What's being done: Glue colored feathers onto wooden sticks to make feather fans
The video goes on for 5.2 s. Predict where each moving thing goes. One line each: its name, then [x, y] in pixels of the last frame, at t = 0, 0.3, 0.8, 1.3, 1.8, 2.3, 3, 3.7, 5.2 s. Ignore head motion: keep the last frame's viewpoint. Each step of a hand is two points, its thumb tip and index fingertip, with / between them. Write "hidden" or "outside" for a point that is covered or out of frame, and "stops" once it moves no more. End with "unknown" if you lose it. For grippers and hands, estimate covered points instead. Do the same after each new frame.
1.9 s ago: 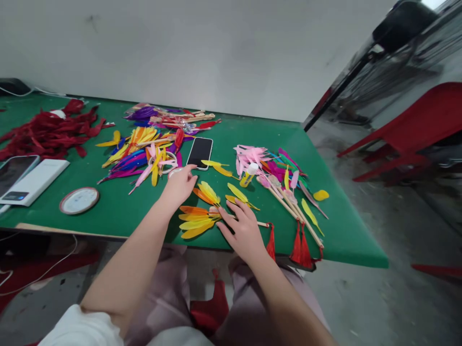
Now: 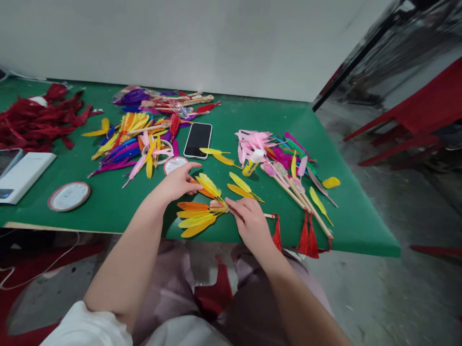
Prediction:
left hand: [204, 187]/[202, 167] [204, 188]/[203, 166] [204, 188]/[202, 166] [204, 188]/[203, 167] [200, 170]/[197, 163] [204, 178]/[200, 165] [204, 180]/[202, 170] [204, 177]/[202, 170] [196, 168]/[198, 163]

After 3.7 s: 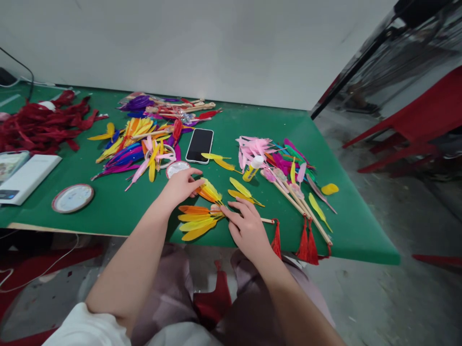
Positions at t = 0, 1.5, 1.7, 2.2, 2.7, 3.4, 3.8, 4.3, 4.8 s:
left hand: [205, 181]/[203, 175] [198, 172]/[199, 167] [199, 175]/[201, 170] [201, 175]/[202, 171] [202, 188]/[203, 175] stops

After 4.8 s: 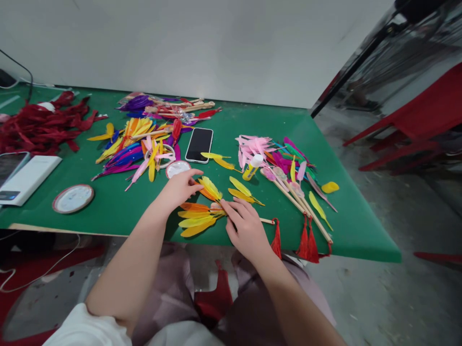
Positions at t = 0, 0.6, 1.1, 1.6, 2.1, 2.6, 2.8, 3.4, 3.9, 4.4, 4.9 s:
left hand: [202, 187]/[204, 176] [202, 186]/[204, 175] [202, 183]/[203, 174] [203, 181]/[204, 172] [205, 187]/[205, 174] [207, 191]/[205, 174] [207, 191]/[205, 174] [211, 191]/[209, 197] [212, 187]/[211, 198] stops

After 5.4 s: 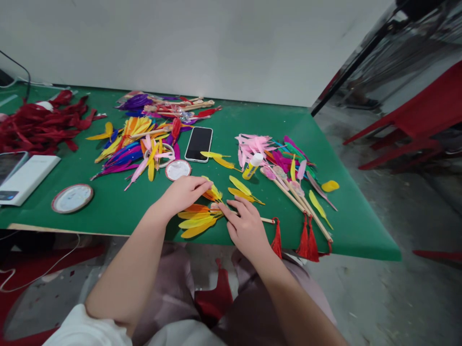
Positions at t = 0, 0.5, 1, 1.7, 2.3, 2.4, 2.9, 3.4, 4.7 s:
yellow and orange feather fan on a wooden stick with red tassel: [215, 208] [216, 208] [214, 207] [215, 208] [217, 206] [219, 202] [236, 174] [227, 173] [219, 176]
left hand: [213, 183]/[211, 192] [203, 176]/[201, 185] [198, 203]/[193, 204] [198, 207]/[193, 207] [201, 202]/[199, 199] [199, 186]/[198, 186] [223, 186]/[227, 179] [231, 181]/[236, 181] [226, 182]/[231, 184]
right hand: [231, 216]/[219, 204] [231, 217]/[219, 204] [233, 217]/[221, 201] [228, 216]/[217, 207] [234, 212]/[231, 211] [235, 209]/[233, 208] [236, 190]/[248, 192] [222, 195]/[233, 199] [241, 187]/[240, 191]

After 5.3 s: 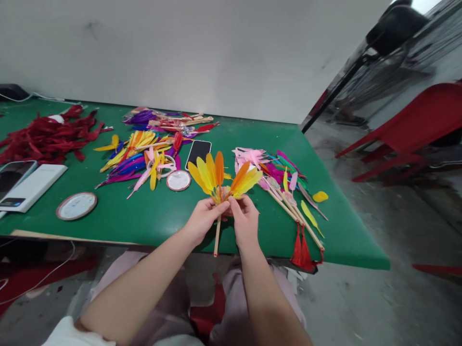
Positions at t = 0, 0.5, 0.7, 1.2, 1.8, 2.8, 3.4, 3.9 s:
left hand: [230, 202]/[232, 201] [235, 212]/[234, 213] [235, 209]/[234, 210] [234, 207]/[233, 211] [236, 208]/[234, 214] [234, 206]/[233, 209] stops

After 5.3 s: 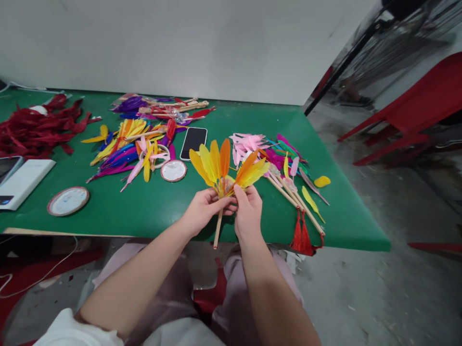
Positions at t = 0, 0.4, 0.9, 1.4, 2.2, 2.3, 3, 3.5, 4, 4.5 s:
left hand: [233, 199]/[234, 196] [234, 199]/[234, 197] [233, 199]/[234, 195] [230, 194]/[233, 196] [231, 194]/[234, 196] [231, 194]/[234, 196] [231, 198]/[232, 191] [231, 197]/[231, 187] [227, 191]/[229, 188] [230, 193]/[230, 191]

